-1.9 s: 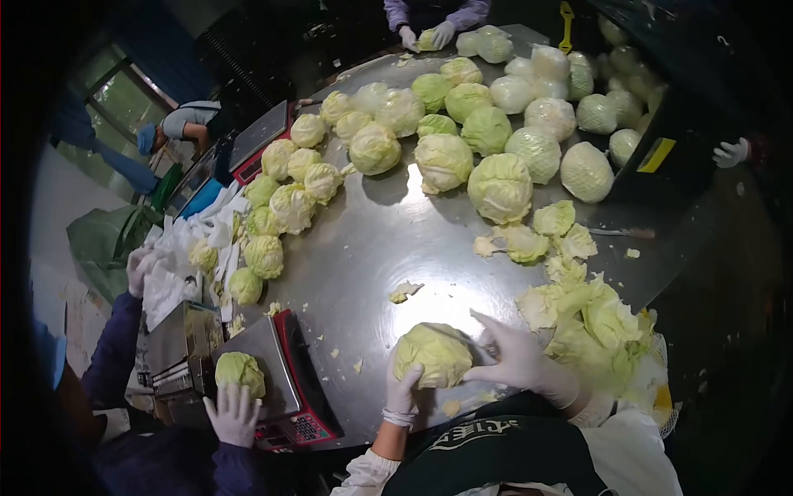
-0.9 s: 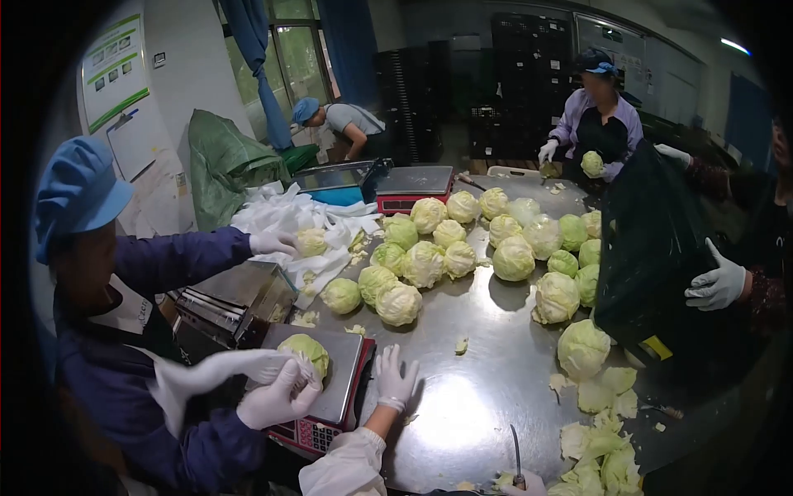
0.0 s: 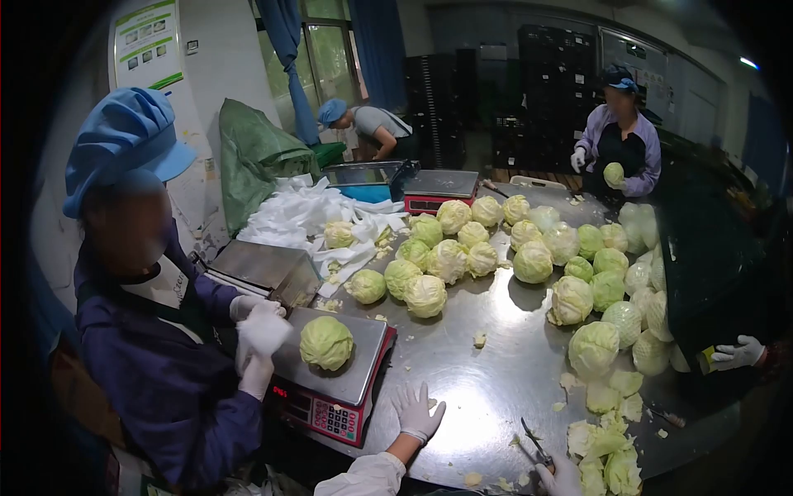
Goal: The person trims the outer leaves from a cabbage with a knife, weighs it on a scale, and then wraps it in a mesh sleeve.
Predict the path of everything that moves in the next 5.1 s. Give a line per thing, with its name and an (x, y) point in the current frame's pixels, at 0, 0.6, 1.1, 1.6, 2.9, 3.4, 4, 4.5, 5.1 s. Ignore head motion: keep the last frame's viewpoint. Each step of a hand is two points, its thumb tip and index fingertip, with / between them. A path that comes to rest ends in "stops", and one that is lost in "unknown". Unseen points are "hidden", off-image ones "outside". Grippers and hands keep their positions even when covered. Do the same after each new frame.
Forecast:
knife with curved blade: (537, 446) (531, 418) (568, 420) outside (552, 454) (551, 445) (537, 414) (529, 410) (595, 392)
pale green cabbage: (593, 350) (593, 350) (593, 350) (593, 350) (520, 435) (525, 432) (481, 423) (495, 422) (460, 427)
pile of loose cabbage leaves: (605, 456) (605, 456) (629, 468) outside stops
left hand: (444, 403)/(422, 383) (460, 421)/(440, 392) (519, 491)/(524, 449) (630, 455)/(646, 426) (541, 434)/(536, 403) (551, 427)/(541, 400) (490, 415)/(479, 389) (512, 425)/(499, 393) (463, 431)/(444, 405)
right hand: (545, 464)/(551, 451) (547, 436)/(550, 418) (577, 436)/(580, 434) outside (552, 472)/(557, 469) (550, 470)/(555, 468) (542, 437)/(549, 421) (538, 430)/(545, 407) (582, 398)/(598, 383)

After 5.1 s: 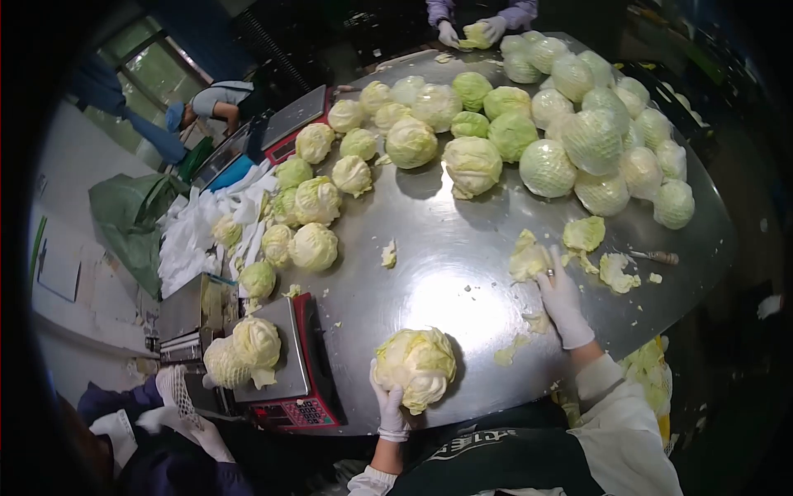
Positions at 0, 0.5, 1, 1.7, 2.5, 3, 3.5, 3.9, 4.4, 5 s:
knife with curved blade: (546, 265) (432, 332) (556, 269) (451, 344) (461, 278) (471, 329) (500, 287) (431, 324) (495, 301) (450, 346)
pale green cabbage: (415, 367) (429, 373) (415, 362) (437, 348) (450, 346) (432, 361) (413, 363) (408, 359) (408, 369) (434, 352)
left hand: (404, 384)/(379, 359) (435, 394)/(388, 371) (384, 370)/(385, 347) (442, 354)/(407, 325) (464, 357)/(424, 322) (441, 381)/(392, 350) (400, 381)/(386, 345) (391, 376)/(366, 357) (418, 392)/(376, 360) (459, 366)/(407, 334)
right hand: (532, 279)/(546, 252) (449, 361)/(434, 334) (554, 290)/(561, 260) (475, 357)/(468, 324) (480, 292)/(477, 287) (462, 341)/(472, 308) (500, 318)/(502, 316) (429, 370)/(436, 327) (504, 332)/(512, 295) (478, 361)/(471, 331)

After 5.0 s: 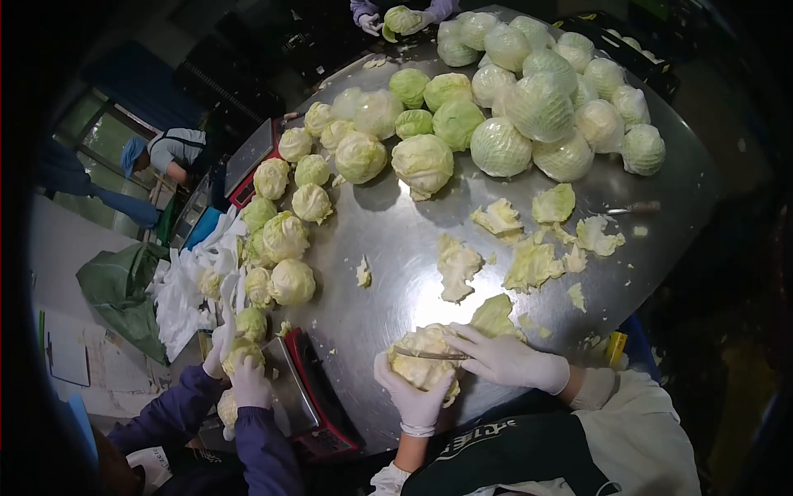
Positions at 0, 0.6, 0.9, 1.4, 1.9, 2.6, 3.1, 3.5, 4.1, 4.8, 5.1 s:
knife with curved blade: (434, 355) (441, 372) (446, 367) (436, 344) (509, 255) (460, 331) (426, 323) (432, 312) (399, 360) (443, 344) (479, 326)
pale green cabbage: (425, 361) (429, 359) (431, 356) (432, 350) (425, 376) (418, 375) (417, 382) (446, 362) (423, 385) (439, 374) (445, 375)
left hand: (448, 372)/(389, 352) (455, 380)/(389, 353) (455, 376)/(394, 348) (460, 365)/(399, 345) (442, 410)/(389, 372) (442, 395)/(390, 365) (446, 407)/(388, 381) (473, 392)/(424, 358) (443, 402)/(391, 378) (395, 375)/(426, 357) (429, 386)/(412, 357)
right hand: (465, 365)/(452, 335) (477, 385)/(461, 352) (480, 381)/(467, 348) (468, 356)/(457, 323) (505, 273)/(508, 258) (465, 339)/(458, 325) (432, 364)/(439, 313) (462, 321)/(463, 303) (422, 369)/(424, 351) (465, 381)/(456, 337) (484, 322)/(483, 311)

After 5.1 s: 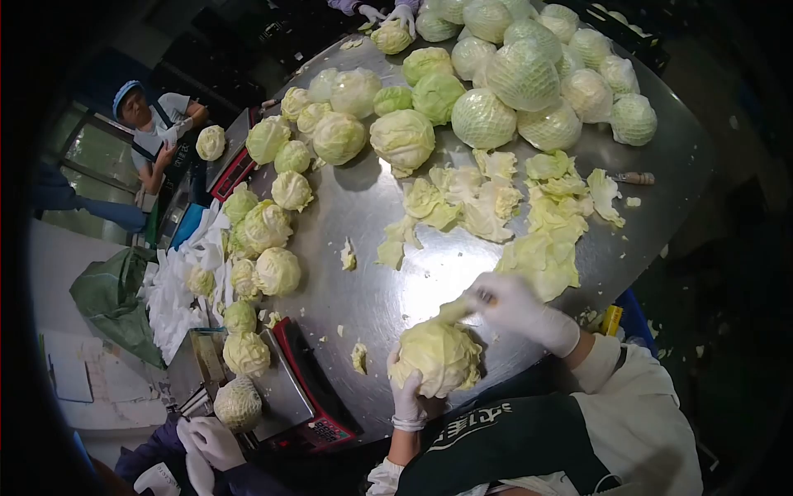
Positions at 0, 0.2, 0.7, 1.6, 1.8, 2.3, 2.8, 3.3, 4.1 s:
knife with curved blade: (468, 305) (506, 235) (437, 328) (436, 340) (442, 316) (497, 285) (512, 314) (553, 314) (496, 333)
pale green cabbage: (436, 358) (442, 362) (407, 376) (405, 390) (391, 368) (309, 291) (303, 309) stops
pale green cabbage: (401, 141) (401, 141) (401, 141) (401, 141) (401, 141) (401, 141) (401, 141) (403, 146) (471, 354)
left hand: (420, 372)/(401, 341) (435, 380)/(383, 356) (383, 389)/(391, 351) (429, 375)/(430, 356) (379, 362)/(394, 340) (285, 297)/(286, 288) (374, 211)/(320, 191) (409, 145)/(375, 148) (476, 381)/(440, 338)
right hand: (474, 301)/(472, 290) (511, 267)/(514, 243) (449, 363)/(440, 336) (458, 381)/(437, 336) (452, 347)/(447, 340) (503, 320)/(494, 311) (507, 348)/(509, 344) (539, 347)/(535, 335) (523, 362)/(511, 331)

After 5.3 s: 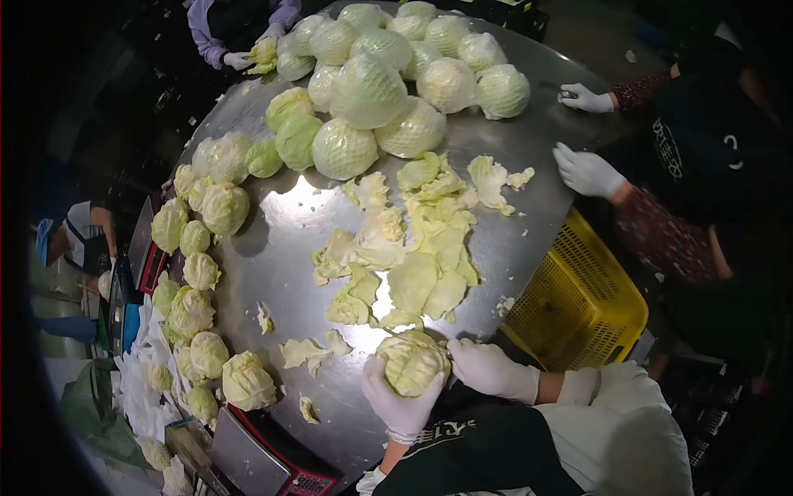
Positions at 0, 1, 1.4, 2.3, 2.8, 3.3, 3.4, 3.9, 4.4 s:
knife with curved blade: (421, 343) (392, 358) (387, 297) (396, 321) (399, 265) (374, 377) (372, 384) (384, 335) (374, 332)
pale green cabbage: (413, 363) (383, 376) (407, 367) (404, 356) (369, 384) (386, 377) (387, 378) (372, 375) (365, 373)
left hand: (441, 376)/(389, 358) (394, 372)/(349, 358) (423, 370)/(376, 355) (416, 364)/(365, 351) (362, 410)/(343, 390) (399, 393)/(353, 386) (396, 393)/(350, 386) (358, 389)/(339, 364) (344, 389)/(338, 370)
right hand: (457, 362)/(461, 353) (415, 372)/(403, 337) (417, 334)/(414, 307) (425, 343)/(416, 314) (424, 314)/(427, 270) (416, 379)/(395, 353) (414, 369)/(396, 350) (406, 373)/(388, 342) (395, 370)/(384, 343)

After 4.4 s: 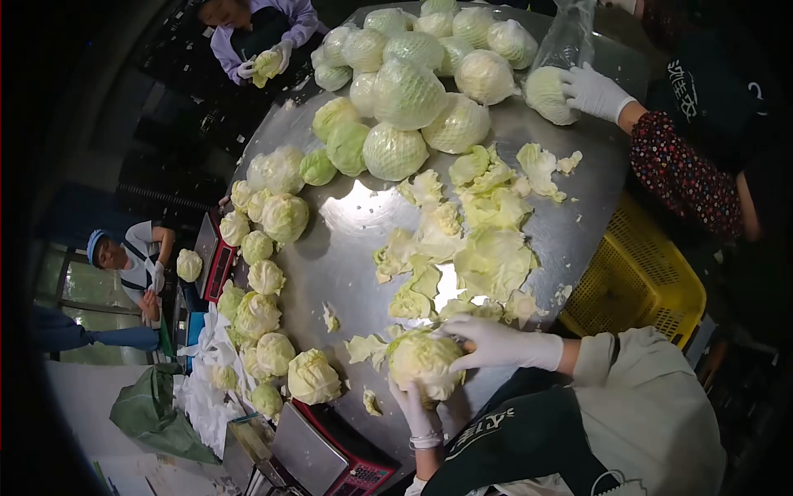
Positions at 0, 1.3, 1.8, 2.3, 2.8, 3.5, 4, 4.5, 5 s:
knife with curved blade: (434, 325) (435, 339) (421, 337) (428, 275) (422, 367) (430, 346) (401, 359) (396, 380) (410, 374)
pale green cabbage: (425, 365) (432, 348) (428, 346) (432, 372) (427, 369) (416, 390) (411, 400) (411, 400) (397, 410)
left hand: (404, 381)/(400, 363) (452, 352)/(403, 342) (450, 349)/(400, 345) (450, 392)/(401, 383) (453, 380)/(402, 378) (442, 407)/(386, 390) (422, 420)/(389, 400) (412, 413)/(395, 395) (395, 415)/(398, 391)
right hand: (453, 361)/(443, 335) (469, 344)/(454, 316) (454, 339)/(443, 317) (445, 290)/(453, 280) (454, 362)/(449, 338) (444, 362)/(432, 335) (414, 374)/(411, 354) (418, 391)/(413, 374) (421, 384)/(412, 373)

